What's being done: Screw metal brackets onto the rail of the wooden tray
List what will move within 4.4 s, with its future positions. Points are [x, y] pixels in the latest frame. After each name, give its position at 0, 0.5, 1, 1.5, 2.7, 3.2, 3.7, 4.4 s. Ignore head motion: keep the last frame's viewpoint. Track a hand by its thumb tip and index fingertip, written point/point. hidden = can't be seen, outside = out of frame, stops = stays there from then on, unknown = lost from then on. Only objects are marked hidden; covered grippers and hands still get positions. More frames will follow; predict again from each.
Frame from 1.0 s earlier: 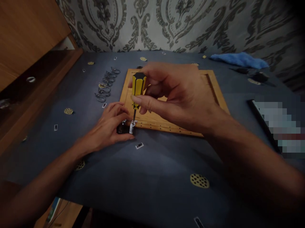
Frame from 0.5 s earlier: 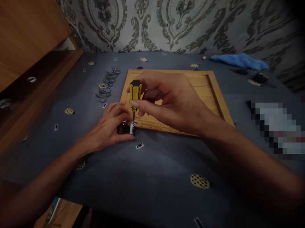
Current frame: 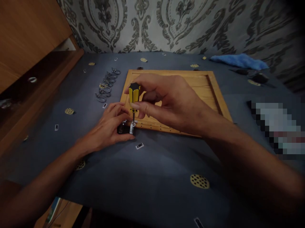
right hand: [131, 104]/[138, 104] [129, 103]/[149, 100] [124, 108]/[138, 104] [123, 108]/[133, 110] [125, 99]/[140, 101] [126, 113]/[133, 115] [127, 106]/[129, 100] [124, 105]/[138, 101]

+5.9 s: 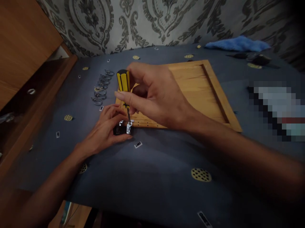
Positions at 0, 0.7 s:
yellow and black screwdriver: [125, 90] [122, 96]
right hand: [110, 94]/[128, 93] [112, 101]/[127, 101]

